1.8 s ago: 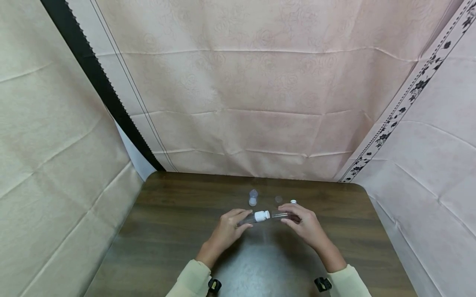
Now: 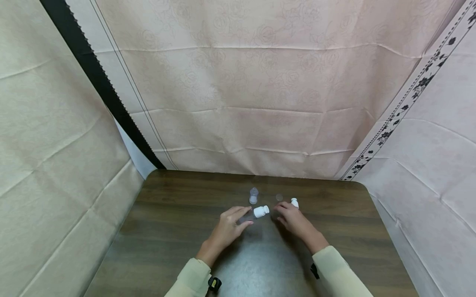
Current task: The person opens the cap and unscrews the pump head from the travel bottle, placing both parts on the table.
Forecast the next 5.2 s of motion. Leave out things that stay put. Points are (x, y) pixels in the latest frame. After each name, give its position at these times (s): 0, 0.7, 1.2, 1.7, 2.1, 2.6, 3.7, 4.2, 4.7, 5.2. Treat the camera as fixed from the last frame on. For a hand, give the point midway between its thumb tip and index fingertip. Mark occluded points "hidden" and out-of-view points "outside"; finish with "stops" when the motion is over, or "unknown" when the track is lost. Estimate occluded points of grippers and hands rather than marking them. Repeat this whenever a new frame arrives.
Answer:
clear travel bottle: (247, 216) (248, 216) (248, 216) (249, 215) (253, 215) (258, 216) (264, 218) stops
white pump head: (261, 211) (262, 211) (261, 211) (264, 210) (267, 211) (271, 214) (277, 218) stops
left hand: (250, 216) (251, 216) (251, 215) (253, 214) (256, 215) (259, 217) (265, 218) stops

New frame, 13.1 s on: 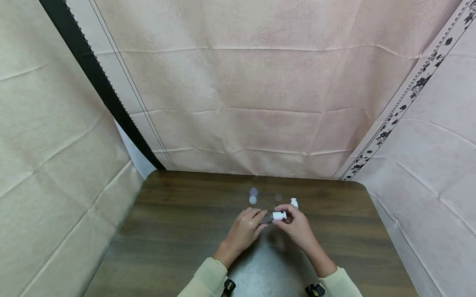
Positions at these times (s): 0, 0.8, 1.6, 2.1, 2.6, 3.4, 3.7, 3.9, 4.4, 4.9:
clear travel bottle: (266, 219) (266, 218) (260, 216) (259, 214) (259, 214) (258, 213) (259, 212) stops
white pump head: (279, 216) (280, 210) (289, 209) (294, 213) (297, 219) stops
left hand: (266, 219) (265, 218) (260, 216) (258, 215) (258, 214) (257, 213) (258, 213) (258, 213) (257, 213) (255, 211)
right hand: (273, 216) (277, 211) (287, 209) (293, 213) (296, 218) stops

